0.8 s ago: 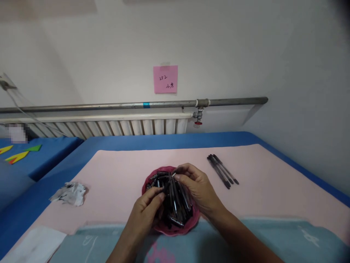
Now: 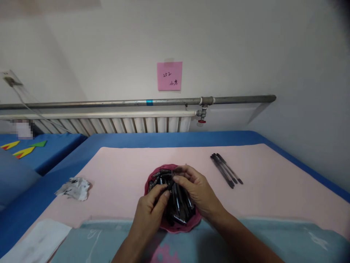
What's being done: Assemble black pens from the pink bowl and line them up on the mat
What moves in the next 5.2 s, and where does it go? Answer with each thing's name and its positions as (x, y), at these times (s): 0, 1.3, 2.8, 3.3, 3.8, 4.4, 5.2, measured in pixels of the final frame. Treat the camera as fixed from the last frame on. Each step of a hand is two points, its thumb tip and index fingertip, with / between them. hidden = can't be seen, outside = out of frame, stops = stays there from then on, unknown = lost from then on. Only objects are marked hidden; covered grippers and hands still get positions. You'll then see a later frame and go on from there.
black pen with grip: (167, 188) (167, 187) (166, 189) (168, 190) (168, 191) (145, 181) (149, 186)
left hand: (168, 192)/(173, 187) (168, 191)/(173, 186) (168, 192)/(173, 187) (169, 194)/(174, 188) (169, 197)/(173, 186) (147, 179)/(151, 180) (154, 181)/(154, 182)
right hand: (174, 177)/(174, 172) (174, 179)/(173, 176) (177, 179)/(174, 176) (177, 180)/(175, 179) (177, 181)/(177, 182) (181, 182)/(178, 182) (178, 208)/(170, 205)

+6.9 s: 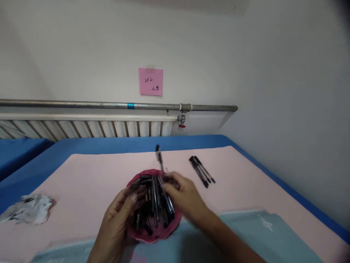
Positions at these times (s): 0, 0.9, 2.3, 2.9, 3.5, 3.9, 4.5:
black pen with grip: (162, 172) (194, 175) stops
black pen cap: (159, 153) (188, 164) stops
clear pen barrel: hidden hidden (136, 189) (136, 190) (147, 198) (155, 200) (156, 200)
thin black ink refill: hidden hidden hidden (159, 200) (165, 168) (172, 168) (171, 169)
left hand: (139, 192)/(140, 183) (130, 189)/(130, 185) (138, 193)/(138, 190) (138, 193)/(139, 190) (146, 204)/(149, 196) (151, 212)/(156, 205) (150, 214)/(157, 205)
right hand: (165, 185)/(161, 181) (169, 176)/(171, 180) (163, 215)/(158, 209) (165, 206)/(158, 202) (163, 182)/(166, 180) (166, 176)/(169, 175) (164, 179)/(167, 177)

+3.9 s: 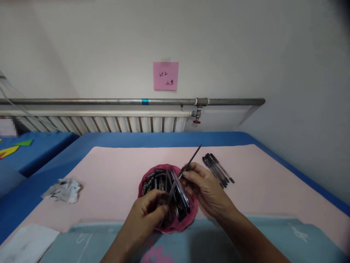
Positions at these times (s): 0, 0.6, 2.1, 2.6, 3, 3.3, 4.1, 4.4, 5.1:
clear pen barrel: (171, 194) (171, 194) (169, 200) (158, 192) (143, 183) (143, 183) (146, 186) stops
thin black ink refill: (189, 164) (188, 165) (175, 183) (158, 189) (141, 181) (141, 180) (145, 183) stops
left hand: (167, 205)/(172, 199) (166, 207)/(172, 199) (168, 206)/(173, 197) (159, 192)/(161, 186) (146, 183)/(143, 179) (148, 184)/(144, 178) (151, 186)/(148, 180) stops
right hand: (183, 171)/(185, 171) (181, 174)/(183, 173) (180, 174)/(178, 176) (182, 171)/(180, 171) (185, 177)/(182, 179) (188, 205)/(183, 212) (180, 210)/(179, 213) (179, 210)/(178, 210) (181, 207)/(180, 215)

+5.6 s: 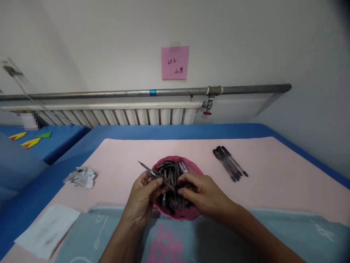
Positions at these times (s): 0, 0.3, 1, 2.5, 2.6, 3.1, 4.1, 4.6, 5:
thin black ink refill: (156, 175) (156, 175) (155, 175) (156, 175) (155, 175) (155, 175) (159, 176) (160, 173) (163, 176)
left hand: (164, 177)/(161, 174) (163, 174)/(158, 172) (164, 174)/(158, 172) (165, 174)/(159, 172) (166, 175)/(159, 173) (165, 175)/(159, 174) (168, 178)/(163, 175) (165, 175)/(166, 170) (169, 178)/(170, 171)
right hand: (183, 189)/(179, 188) (180, 187)/(178, 186) (181, 185)/(177, 186) (179, 188)/(174, 185) (180, 186)/(175, 186) (179, 189)/(173, 184) (179, 191)/(178, 187) (197, 200)/(192, 204) (195, 200)/(187, 202)

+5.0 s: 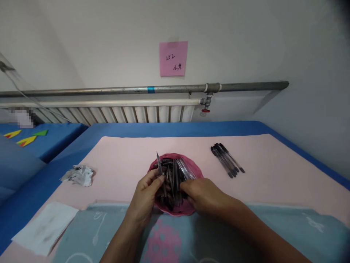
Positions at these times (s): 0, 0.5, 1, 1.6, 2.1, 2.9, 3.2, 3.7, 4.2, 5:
clear pen barrel: (162, 175) (177, 183) (178, 183) (179, 184) (179, 185) (179, 185) (179, 185) (179, 185) (178, 185) (174, 186)
thin black ink refill: (161, 172) (179, 181) (179, 181) (180, 182) (180, 183) (181, 183) (180, 183) (180, 183) (179, 183) (175, 184)
black pen grip with metal tip: (182, 191) (193, 157) (193, 158) (191, 161) (193, 159) (195, 160) (192, 162) (195, 160) (187, 167) (181, 171)
left hand: (167, 175)/(168, 168) (178, 188)/(184, 179) (178, 190)/(185, 180) (178, 190)/(186, 181) (178, 190)/(187, 182) (179, 191)/(188, 187) (179, 190)/(188, 184) (179, 190)/(189, 184) (179, 189)/(187, 184) (181, 181)/(177, 171)
right hand: (192, 196)/(185, 198) (194, 159)/(194, 154) (193, 160)/(194, 155) (193, 162)/(192, 157) (195, 160)/(198, 158) (197, 159)/(199, 156) (195, 162)/(198, 159) (196, 160)/(199, 158) (189, 166)/(191, 163) (181, 172)/(183, 164)

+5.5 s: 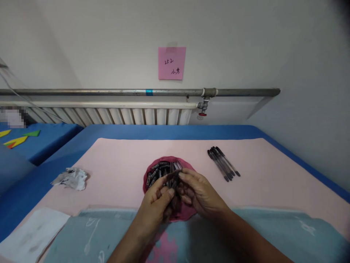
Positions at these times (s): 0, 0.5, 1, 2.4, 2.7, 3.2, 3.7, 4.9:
clear pen barrel: (171, 190) (169, 190) (168, 190) (154, 190) (153, 189) (139, 188) (138, 188) (144, 189)
thin black ink refill: (172, 188) (170, 188) (169, 187) hidden hidden (139, 184) (139, 184) (144, 186)
black pen grip with metal tip: (177, 177) (175, 177) (174, 177) (158, 173) (159, 171) (143, 163) (142, 162) (149, 165)
left hand: (178, 186)/(176, 174) (177, 185)/(174, 173) (176, 186)/(173, 171) (160, 174)/(159, 175) (159, 175)/(159, 176) (144, 168)/(145, 172) (143, 167)/(146, 170) (149, 169)/(149, 177)
right hand: (178, 173)/(178, 175) (175, 176)/(174, 180) (173, 178)/(174, 185) (191, 183)/(181, 180) (190, 183)/(182, 181) (190, 181)/(182, 182) (189, 176)/(184, 178) (180, 173)/(178, 173)

